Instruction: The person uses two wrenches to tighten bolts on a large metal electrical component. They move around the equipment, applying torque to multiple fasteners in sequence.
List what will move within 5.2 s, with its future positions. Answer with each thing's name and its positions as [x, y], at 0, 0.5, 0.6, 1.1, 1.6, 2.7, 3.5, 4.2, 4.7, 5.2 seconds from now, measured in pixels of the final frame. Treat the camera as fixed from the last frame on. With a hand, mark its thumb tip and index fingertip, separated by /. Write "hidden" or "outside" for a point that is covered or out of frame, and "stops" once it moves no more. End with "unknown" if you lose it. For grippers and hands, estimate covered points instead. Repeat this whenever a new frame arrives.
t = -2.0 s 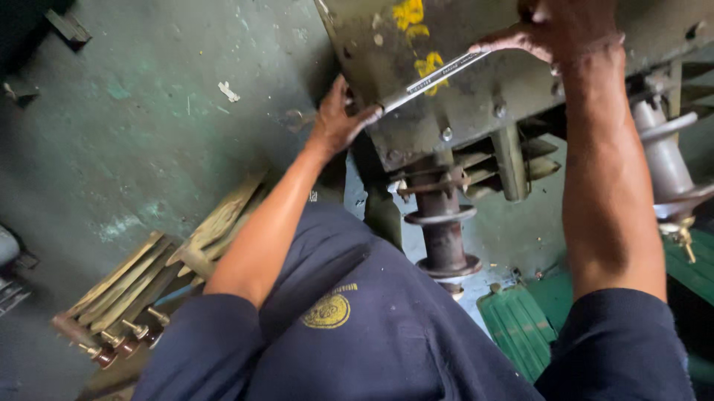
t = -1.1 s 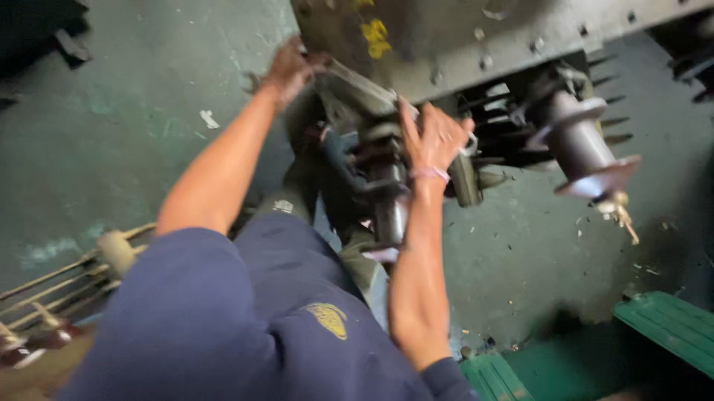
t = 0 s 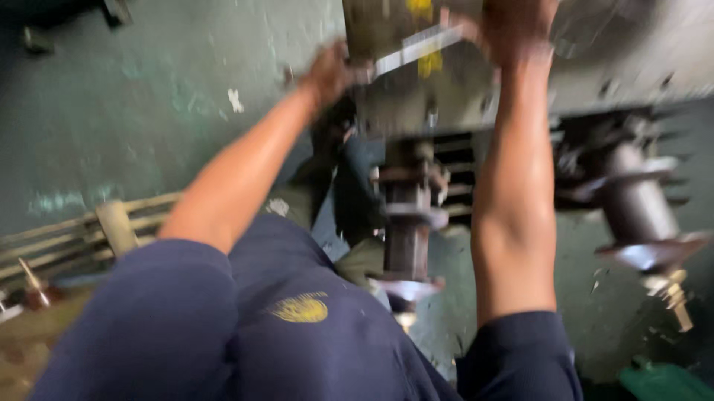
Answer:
long double ring wrench: [469, 31] [475, 50] [472, 62] [483, 90] [495, 154] [487, 144] [542, 208] [701, 348] [670, 203] [660, 211]
small open-end wrench: [321, 76] [317, 73] [328, 81] [379, 196] [376, 186] [360, 133] [319, 160] [497, 153] [463, 137] [460, 141]
left hand: [374, 66]/[370, 40] [377, 71]/[369, 36] [365, 95]/[363, 57] [393, 170]/[396, 177] [400, 150]/[402, 156] [391, 126]/[386, 122] [332, 154]/[331, 155] [463, 116]/[475, 107] [476, 106]/[431, 96] [430, 123]/[436, 103]
right hand: [460, 14]/[506, 25] [454, 42]/[486, 44] [451, 58]/[482, 52] [436, 102]/[476, 98] [451, 165]/[491, 151] [426, 147]/[470, 145] [524, 187]/[531, 221] [688, 311]/[671, 336] [645, 174]/[667, 196] [634, 179]/[660, 202]

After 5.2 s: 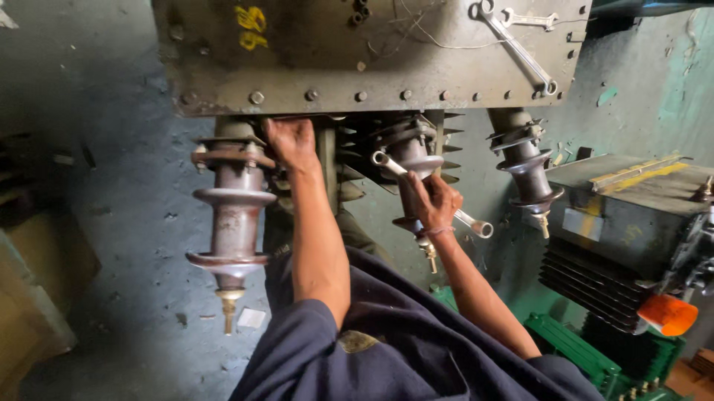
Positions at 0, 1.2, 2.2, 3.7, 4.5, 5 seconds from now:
long double ring wrench: [432, 194] [409, 148] [400, 107] [339, 67] stops
small open-end wrench: [296, 120] [280, 112] [300, 103] [303, 110] [302, 118] [300, 121]
left hand: [265, 98]/[271, 78] [265, 88]/[243, 86] [282, 92]/[264, 89] [255, 113]/[250, 87] [252, 78]/[269, 90] [250, 84]/[269, 90]
right hand: [419, 169]/[433, 187] [384, 123]/[394, 129] [366, 87]/[390, 100] [320, 69]/[325, 69] [320, 76]/[353, 74] [327, 63]/[348, 47]

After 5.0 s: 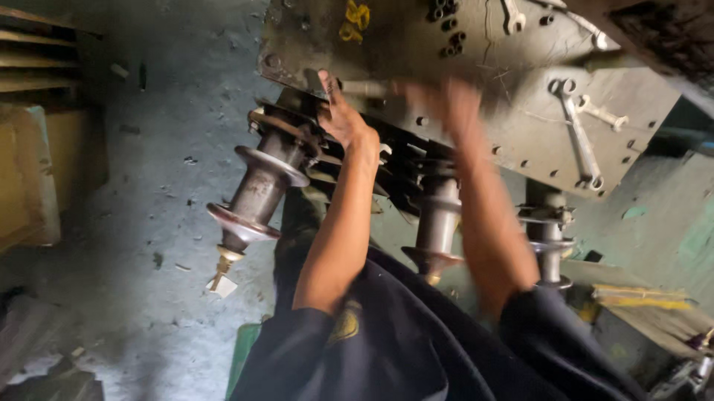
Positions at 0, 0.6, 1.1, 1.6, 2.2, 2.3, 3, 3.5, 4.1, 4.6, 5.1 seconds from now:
long double ring wrench: [418, 94] [401, 132] [415, 50] [420, 52] [399, 77] [393, 69] [419, 73] [402, 48] [400, 91] [412, 80] [397, 52]
small open-end wrench: [357, 126] [344, 121] [352, 123] [354, 128] [335, 113] [325, 105] [351, 121] [338, 94] [348, 106] [356, 111] [336, 75]
left hand: [328, 76]/[341, 88] [319, 78]/[326, 85] [320, 71]/[329, 79] [326, 74]/[331, 93] [306, 56]/[309, 65] [299, 46]/[297, 50] [333, 72]/[327, 76] [307, 27]/[309, 28] [317, 44]/[329, 59] [330, 47]/[328, 56] [304, 30]/[311, 35]
right hand: [405, 85]/[430, 78] [398, 111]/[423, 104] [394, 68]/[425, 59] [406, 74]/[445, 70] [385, 101]/[421, 89] [377, 95]/[410, 80] [405, 85]/[423, 78] [382, 70]/[420, 36] [395, 90]/[423, 101] [405, 74]/[442, 76] [378, 66]/[416, 60]

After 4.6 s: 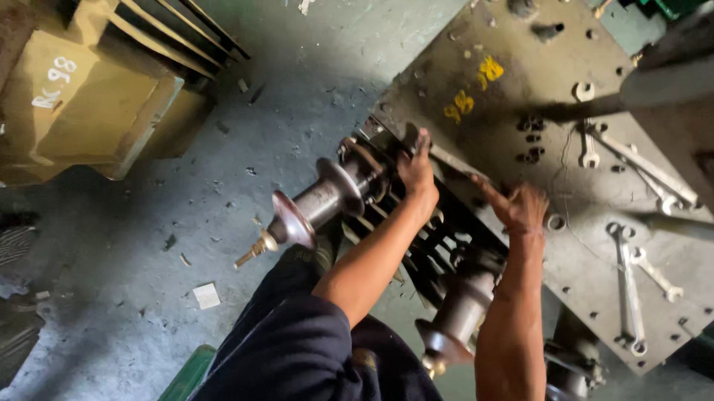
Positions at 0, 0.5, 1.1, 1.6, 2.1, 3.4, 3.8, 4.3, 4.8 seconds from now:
long double ring wrench: [482, 183] [480, 155] [490, 145] [486, 145] [468, 180] [476, 160] [507, 179] [451, 165] [453, 170]
small open-end wrench: [422, 189] [421, 153] [416, 176] [421, 164] [421, 157] [411, 169] [425, 240] [410, 227] [413, 226]
left hand: [424, 132]/[418, 140] [416, 110]/[415, 118] [418, 124]/[403, 132] [423, 103]/[410, 112] [419, 99]/[427, 103] [400, 117]/[397, 125] [433, 202]/[430, 206] [434, 199]/[448, 198] [431, 199]/[445, 195]
right hand: [480, 175]/[509, 190] [460, 159]/[493, 168] [480, 155]/[501, 167] [487, 140]/[509, 154] [472, 163]/[501, 170] [493, 153]/[524, 160] [484, 181]/[498, 175] [446, 172]/[456, 191] [445, 170]/[456, 190]

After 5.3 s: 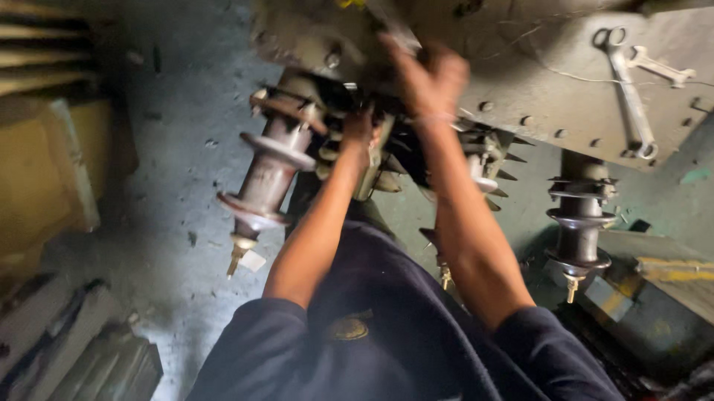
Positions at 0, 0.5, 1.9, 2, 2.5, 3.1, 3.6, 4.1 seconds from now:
long double ring wrench: [413, 50] [491, 120] [500, 181] [491, 183] [475, 175] [466, 101] [437, 143] [429, 130]
small open-end wrench: [366, 120] [383, 111] [373, 113] [372, 115] [373, 115] [382, 110] [378, 112] [369, 115]
left hand: [374, 96]/[381, 115] [394, 88]/[396, 82] [389, 65]/[374, 67] [390, 65]/[383, 70] [384, 59]/[373, 77] [400, 60]/[391, 65] [396, 60]/[391, 67] [383, 62]/[370, 66]
right hand: [408, 59]/[420, 49] [485, 99]/[499, 122] [499, 187]/[481, 203] [490, 189]/[477, 206] [478, 158]/[474, 176] [467, 91]/[485, 103] [447, 118]/[473, 119] [436, 109]/[452, 130]

